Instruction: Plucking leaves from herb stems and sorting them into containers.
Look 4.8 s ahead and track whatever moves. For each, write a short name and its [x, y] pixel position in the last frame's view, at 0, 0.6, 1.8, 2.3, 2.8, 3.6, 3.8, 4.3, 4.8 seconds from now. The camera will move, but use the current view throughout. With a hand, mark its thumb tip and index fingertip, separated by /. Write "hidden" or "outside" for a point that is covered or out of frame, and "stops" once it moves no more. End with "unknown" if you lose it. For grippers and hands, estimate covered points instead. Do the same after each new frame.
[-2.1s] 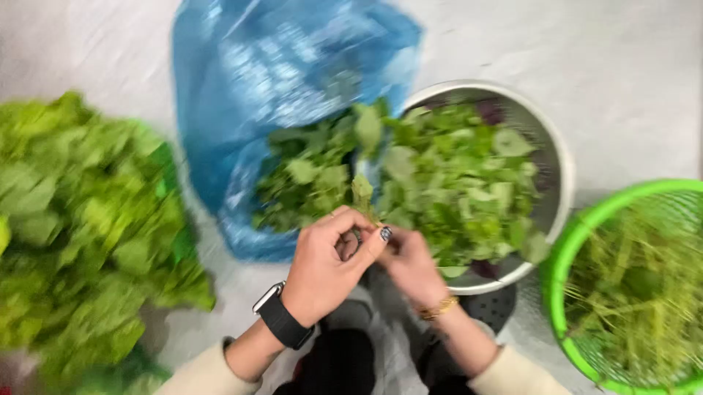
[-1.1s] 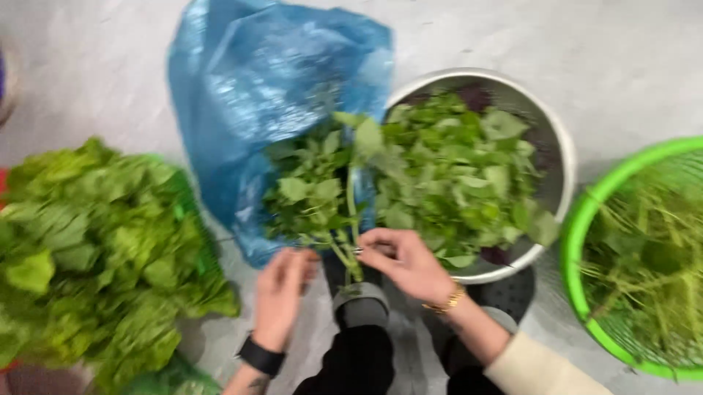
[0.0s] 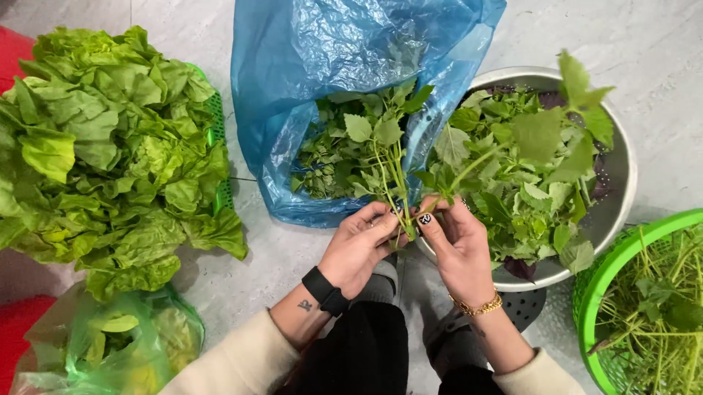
long leafy herb stem: [491, 154] [533, 139] [583, 154] [587, 160] [591, 161] [590, 166] [616, 171] [613, 171] [619, 173]
branching herb stalk: [383, 165] [396, 154] stops
left hand: [396, 215]/[396, 216] [374, 217]/[373, 219] [600, 262]/[594, 236] [592, 263]/[598, 257] [577, 255]/[576, 257] [557, 241]/[541, 238] [557, 218]/[565, 216] [576, 224]/[582, 218] [549, 200]/[569, 188]
right hand: [422, 215]/[419, 211] [473, 228]/[476, 221] [539, 277]/[553, 285] [538, 275]/[555, 285] [535, 278]/[556, 283] [531, 278]/[549, 287] [545, 273]/[559, 288] [545, 278]/[558, 291] [555, 266]/[551, 266]

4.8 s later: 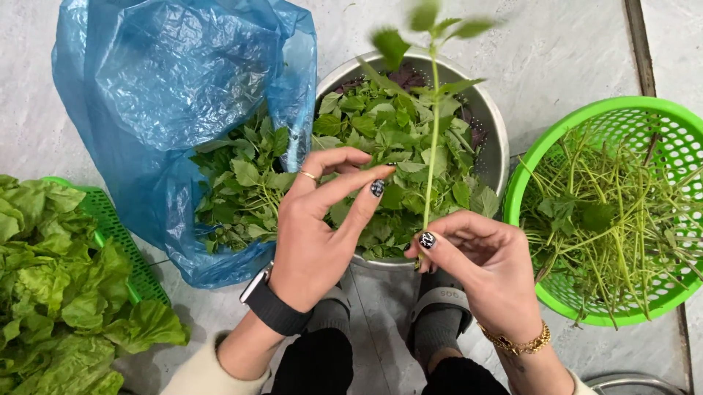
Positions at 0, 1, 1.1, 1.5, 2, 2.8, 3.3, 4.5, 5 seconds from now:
long leafy herb stem: [435, 134] [422, 130] [424, 130] [397, 144] [429, 179] [416, 204] stops
left hand: [374, 188]/[387, 169] [371, 178]/[381, 160] [372, 181]/[378, 167] [393, 196]/[401, 194] [413, 237]/[413, 244] [393, 207]/[396, 207] [396, 217]/[395, 211] [410, 214]/[398, 213] [399, 209]/[389, 206]
right hand: [421, 240]/[419, 241] [419, 244]/[416, 243] [419, 243]/[416, 242] [402, 257]/[402, 253] [425, 216]/[424, 212] [414, 236]/[422, 243] [413, 236]/[423, 244] [409, 234]/[416, 239] [414, 233]/[413, 227]

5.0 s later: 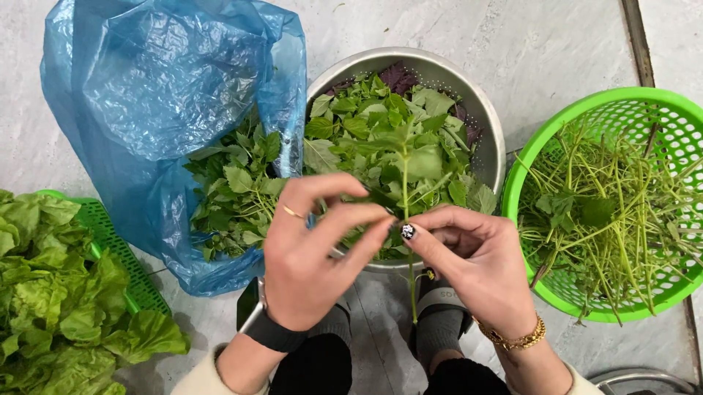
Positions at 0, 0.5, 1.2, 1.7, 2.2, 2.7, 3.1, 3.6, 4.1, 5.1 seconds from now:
long leafy herb stem: [406, 211] [402, 215] [405, 216] [418, 213] [413, 214] [428, 204] [423, 211] [413, 222] [420, 218] [426, 212]
left hand: [387, 214]/[377, 212] [382, 205]/[381, 200] [372, 205]/[375, 197] [375, 216]/[380, 200] [369, 208]/[375, 204] [358, 203]/[363, 193] [352, 226]/[350, 203] [348, 188]/[345, 187] [337, 194]/[342, 168] [354, 195]/[351, 168]
right hand: [407, 236]/[406, 230] [406, 239]/[404, 237] [408, 235]/[404, 237] [424, 227]/[418, 230] [420, 227]/[415, 230] [434, 224]/[431, 214] [434, 223]/[433, 216] [427, 233]/[425, 223] [434, 229]/[431, 222] [436, 233]/[430, 228]

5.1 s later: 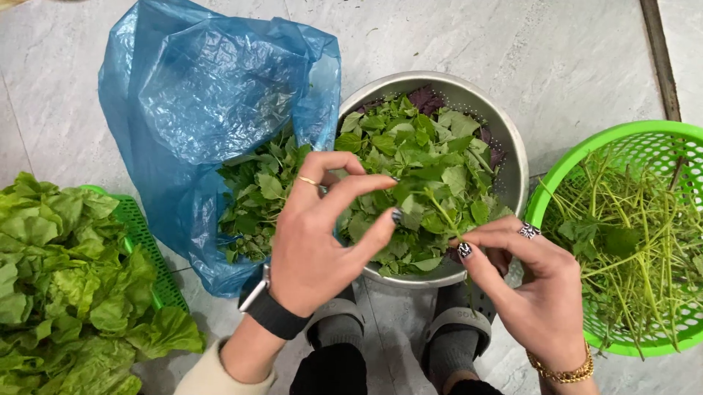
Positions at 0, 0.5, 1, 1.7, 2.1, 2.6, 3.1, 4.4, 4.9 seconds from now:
branching herb stalk: [277, 193] [277, 193] [277, 193] [277, 193] [277, 193] [277, 193] [277, 193] [284, 214] [276, 216]
tiny herb shoot: hidden hidden hidden hidden [371, 245] [459, 226] [687, 250] hidden hidden
left hand: [390, 210]/[389, 183] [385, 205]/[390, 199] [278, 222]/[277, 234] [293, 266]/[301, 268] [355, 245]/[358, 243] [429, 225]/[441, 209] [375, 225]/[379, 225] [309, 290]/[314, 287] [306, 286]/[308, 280]
right hand: [463, 251]/[457, 246] [468, 255]/[463, 251] [589, 239]/[591, 222] [330, 258]/[332, 252] [385, 256]/[380, 248] [472, 243]/[465, 236] [700, 246]/[655, 267] [333, 285]/[332, 277] [333, 283]/[332, 277]

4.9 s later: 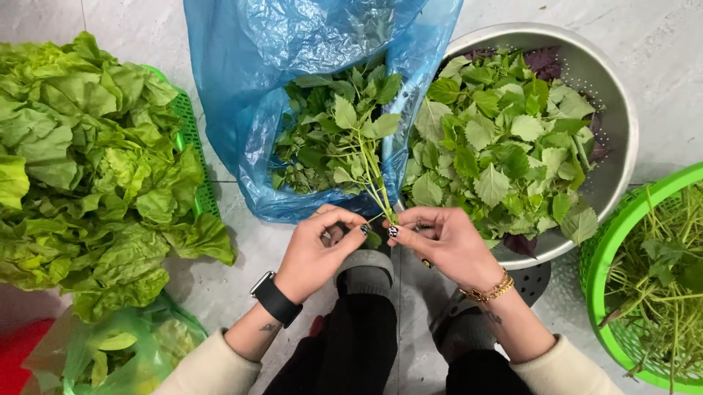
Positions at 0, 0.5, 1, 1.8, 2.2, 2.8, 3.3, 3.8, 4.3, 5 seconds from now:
branching herb stalk: [360, 148] [364, 142] [363, 153] [363, 160] [375, 150] [384, 153] [379, 146] [386, 118] stops
small herb leaf: [371, 236] [404, 210] hidden hidden hidden hidden hidden hidden hidden hidden
short leafy herb sprig: hidden hidden hidden hidden [362, 193] [333, 212] [344, 304] [359, 181] [412, 170] [422, 162]
left hand: [362, 230]/[364, 225] [394, 203]/[399, 188] [362, 214]/[365, 213] [375, 224]/[369, 226] [388, 242]/[377, 243] [388, 243]/[380, 242] [398, 281]/[395, 276] [423, 199]/[433, 198] [479, 214]/[478, 208] [485, 203]/[479, 202]
right hand: [392, 235]/[389, 228] [397, 233]/[399, 230] [397, 238]/[398, 230] [399, 222]/[394, 226] [394, 235]/[393, 232] [400, 222]/[398, 221] [401, 213]/[399, 217] [489, 213]/[473, 199] [514, 223]/[516, 215] [500, 221]/[496, 210]

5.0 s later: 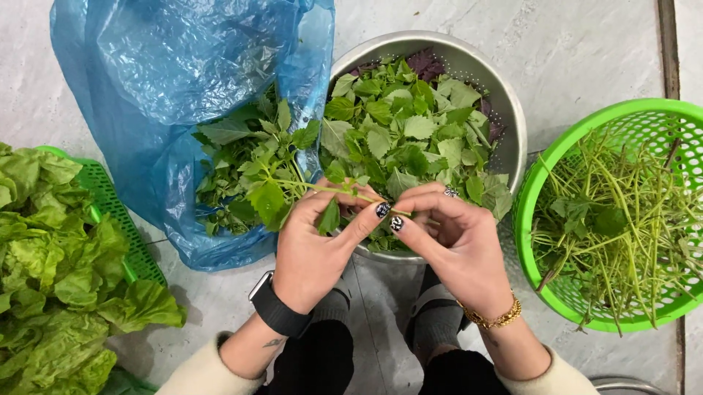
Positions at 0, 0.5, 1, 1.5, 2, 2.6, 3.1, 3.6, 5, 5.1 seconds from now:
short leafy herb sprig: [313, 187] [312, 177] [317, 174] [325, 174] [401, 183] [416, 180] [407, 183] [406, 185] [398, 168] [400, 169]
left hand: [379, 211]/[375, 211] [370, 205]/[366, 199] [378, 209]/[372, 211] [384, 213]/[374, 220] [404, 245]/[384, 220] [394, 214]/[397, 202] [390, 214]/[394, 210] [387, 209]/[391, 199] [405, 218]/[407, 201] [407, 220]/[409, 207]
right hand: [399, 224]/[393, 214] [411, 213]/[412, 193] [399, 220]/[399, 210] [438, 199]/[434, 186] [404, 231]/[403, 221] [414, 235]/[414, 227] [414, 237]/[415, 226] [414, 232]/[414, 223] [418, 233]/[423, 221] [417, 234]/[423, 223]

